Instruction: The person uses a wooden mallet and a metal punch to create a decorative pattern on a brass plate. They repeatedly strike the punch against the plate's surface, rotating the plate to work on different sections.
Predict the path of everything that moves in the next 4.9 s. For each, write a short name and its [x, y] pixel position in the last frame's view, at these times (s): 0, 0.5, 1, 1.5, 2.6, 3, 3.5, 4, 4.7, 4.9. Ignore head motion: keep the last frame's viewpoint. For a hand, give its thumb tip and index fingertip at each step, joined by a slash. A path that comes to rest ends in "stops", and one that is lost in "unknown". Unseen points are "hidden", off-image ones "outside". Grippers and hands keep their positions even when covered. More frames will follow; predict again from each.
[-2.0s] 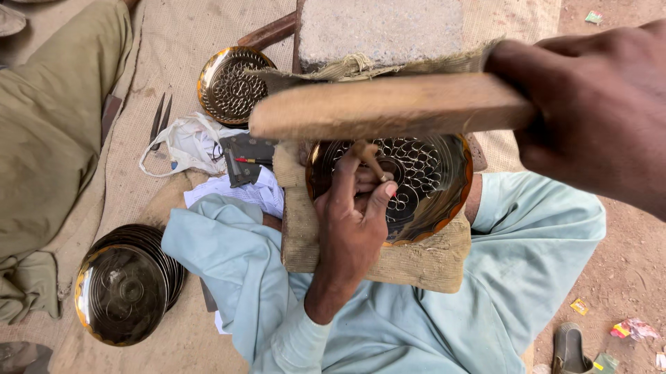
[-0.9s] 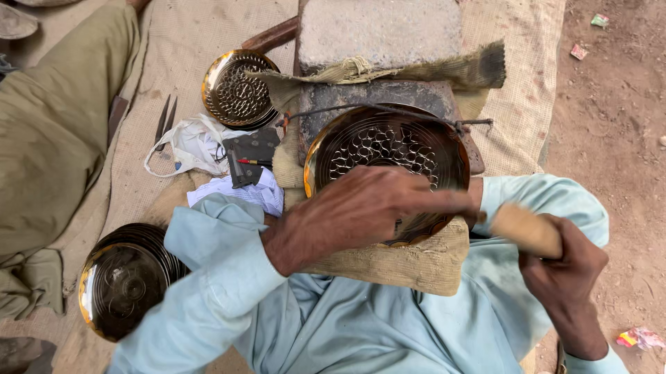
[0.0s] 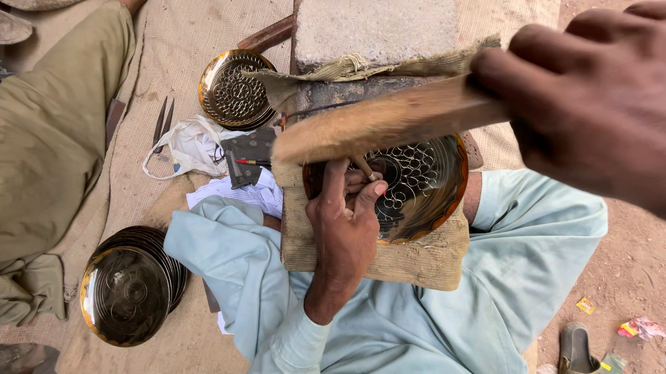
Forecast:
wooden mallet stick: [401, 118] [544, 110] [516, 176] [430, 103] [467, 133] [470, 143] [574, 242] [568, 258] [525, 158] [441, 145]
metal punch with wooden handle: [366, 170] [412, 165] [408, 162] [369, 165] [381, 179] [397, 180] [447, 217] [454, 234] [349, 181] [352, 188]
left hand: [382, 182]/[356, 150] [388, 184]/[412, 143] [393, 185]/[420, 141] [377, 182]/[362, 147] [390, 188]/[378, 152] [388, 190]/[399, 148] [403, 212]/[466, 205] [411, 219]/[477, 229] [378, 192]/[346, 168] [382, 198]/[352, 190]
right hand: [508, 104]/[491, 73] [536, 178]/[573, 151] [520, 203]/[542, 183] [531, 109]/[513, 60] [529, 150]/[532, 104] [547, 171]/[552, 125] [507, 245]/[522, 239] [511, 249]/[534, 251] [524, 201]/[557, 171] [524, 158]/[507, 110]

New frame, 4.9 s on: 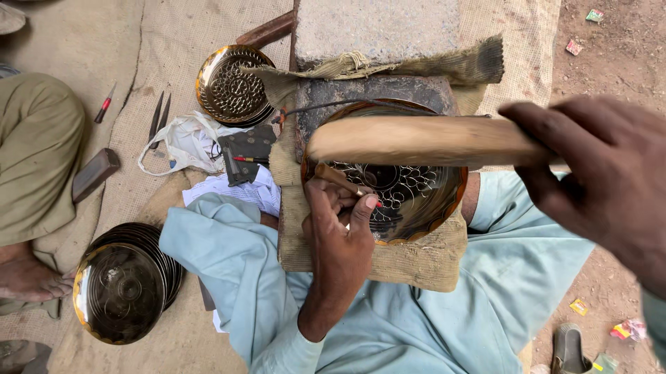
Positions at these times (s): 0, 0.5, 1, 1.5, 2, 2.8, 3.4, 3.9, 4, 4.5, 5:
wooden mallet stick: [437, 141] [405, 129] [573, 150] [532, 247] [613, 264] [449, 119] [383, 98] [517, 196] [599, 210] [552, 233] [592, 175]
metal punch with wooden handle: [347, 184] [361, 183] [410, 173] [446, 219] [458, 222] [357, 180] [372, 174] [424, 193] [447, 199] [464, 212] [445, 189]
left hand: [378, 194]/[347, 186] [377, 194]/[354, 166] [395, 195]/[417, 149] [409, 222]/[473, 209] [423, 216]/[498, 211] [383, 192]/[361, 184] [387, 193]/[370, 155] [405, 206]/[446, 166] [409, 209]/[468, 177] [421, 207]/[483, 201] [439, 208]/[464, 174]
right hand: [521, 155]/[504, 105] [517, 123]/[471, 73] [559, 193]/[570, 161] [531, 257]/[553, 251] [555, 256]/[581, 243] [542, 127]/[514, 74] [503, 133]/[496, 81] [554, 231]/[572, 211] [542, 238]/[570, 229] [536, 259]/[575, 253] [562, 207]/[590, 182]

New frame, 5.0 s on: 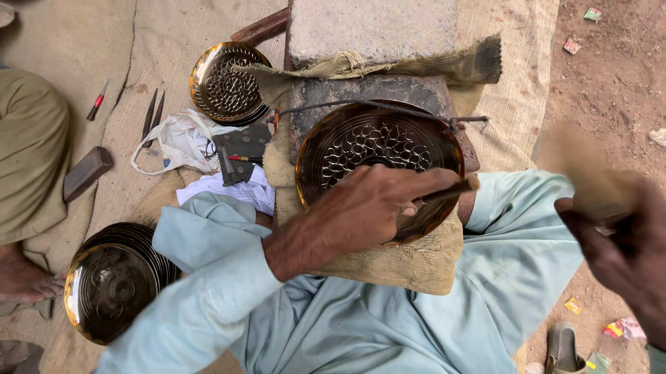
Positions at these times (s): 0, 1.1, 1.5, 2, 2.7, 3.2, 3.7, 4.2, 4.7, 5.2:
wooden mallet stick: [590, 179] [437, 82] [619, 153] [560, 212] [527, 156] [400, 138] [320, 89] [503, 133] [572, 193] [646, 218]
metal punch with wooden handle: [443, 193] [387, 169] [442, 189] [459, 202] [415, 184] [375, 186] [367, 175] [411, 175] [445, 175] [478, 207]
left hand: [437, 212]/[464, 178] [395, 196]/[383, 148] [417, 202]/[454, 166] [425, 206]/[491, 187] [416, 193]/[450, 151] [394, 188]/[375, 177] [394, 188]/[367, 166] [413, 190]/[415, 144] [442, 188]/[477, 144] [425, 192]/[496, 196]
right hand: [559, 211]/[589, 187] [532, 117]/[525, 68] [571, 191]/[608, 166] [559, 230]/[586, 226] [593, 180]/[587, 139] [514, 112]/[478, 80] [480, 105]/[457, 61] [598, 146]/[595, 107] [583, 209]/[611, 195] [589, 192]/[622, 184]

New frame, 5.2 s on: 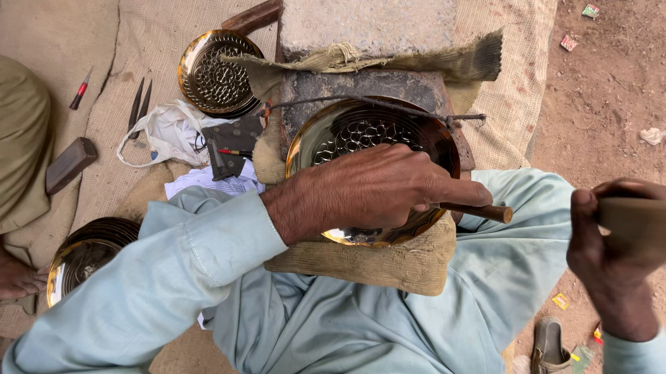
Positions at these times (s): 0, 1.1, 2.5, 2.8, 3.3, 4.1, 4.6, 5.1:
wooden mallet stick: [633, 223] [416, 115] [437, 121] [457, 108] [513, 182] [521, 225] [472, 116] [372, 137]
metal punch with wooden handle: [470, 210] [382, 169] [374, 169] [293, 175] [433, 174] [446, 206] [389, 163] [353, 180]
dark patterned brass plate: [373, 171] [373, 171] [373, 171] [367, 177] [387, 170] stops
left hand: [417, 193]/[488, 199] [396, 180]/[379, 147] [386, 176]/[374, 162] [320, 189]/[295, 153] [412, 198]/[457, 156] [408, 192]/[485, 194] [382, 186]/[390, 140] [375, 189]/[345, 172]
right hand: [579, 196]/[612, 189] [518, 106]/[489, 61] [548, 131]/[530, 99] [458, 172]/[481, 151] [472, 246]/[498, 224] [536, 225]/[554, 218] [537, 160]/[549, 118] [503, 122]/[467, 78]

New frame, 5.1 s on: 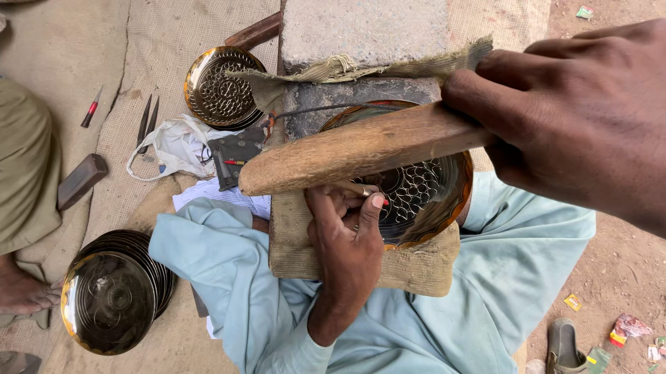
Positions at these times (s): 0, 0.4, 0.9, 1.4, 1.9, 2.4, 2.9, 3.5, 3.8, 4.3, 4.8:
wooden mallet stick: [373, 148] [337, 130] [488, 117] [579, 246] [596, 192] [443, 122] [385, 141] [504, 104] [499, 166] [465, 141] [398, 160]
metal punch with wooden handle: [356, 189] [359, 183] [378, 155] [458, 224] [452, 200] [379, 173] [355, 182] [407, 167] [423, 171] [395, 176] [377, 203]
left hand: [378, 197]/[348, 182] [380, 192]/[355, 177] [385, 173]/[394, 135] [407, 203]/[482, 215] [405, 190]/[460, 189] [384, 184]/[373, 144] [371, 185]/[352, 170] [378, 189]/[410, 140] [399, 188]/[436, 148] [385, 184]/[409, 148] [392, 204]/[368, 188]
right hand: [499, 126]/[461, 87] [498, 122]/[481, 94] [513, 178]/[539, 146] [513, 228]/[533, 230] [526, 204]/[554, 200] [531, 134]/[510, 75] [504, 131]/[477, 101] [522, 163]/[539, 126] [525, 198]/[543, 172] [533, 165]/[531, 123] [498, 157]/[477, 109]

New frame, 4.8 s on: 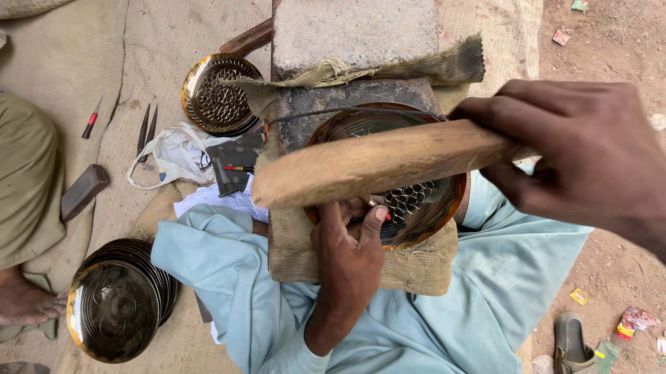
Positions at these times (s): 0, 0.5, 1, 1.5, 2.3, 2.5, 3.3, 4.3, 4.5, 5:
wooden mallet stick: [390, 161] [394, 120] [548, 186] [523, 259] [526, 252] [526, 249] [536, 237] [451, 155] [403, 119] [407, 92]
metal punch with wooden handle: [371, 204] [379, 185] [431, 196] [456, 237] [454, 237] [455, 234] [456, 225] [357, 193] [355, 190] [378, 178]
left hand: [386, 205]/[363, 190] [393, 206]/[374, 169] [411, 213]/[440, 172] [413, 228]/[484, 229] [406, 228]/[474, 226] [406, 226]/[476, 225] [413, 217]/[480, 217] [385, 201]/[361, 185] [385, 198]/[351, 185] [389, 198]/[373, 160]
right hand: [489, 155]/[467, 108] [514, 148]/[512, 111] [536, 219]/[562, 181] [497, 267]/[533, 248] [494, 271]/[535, 252] [498, 272]/[540, 250] [519, 241]/[547, 230] [505, 173]/[501, 140] [498, 137]/[492, 78] [513, 137]/[502, 87]

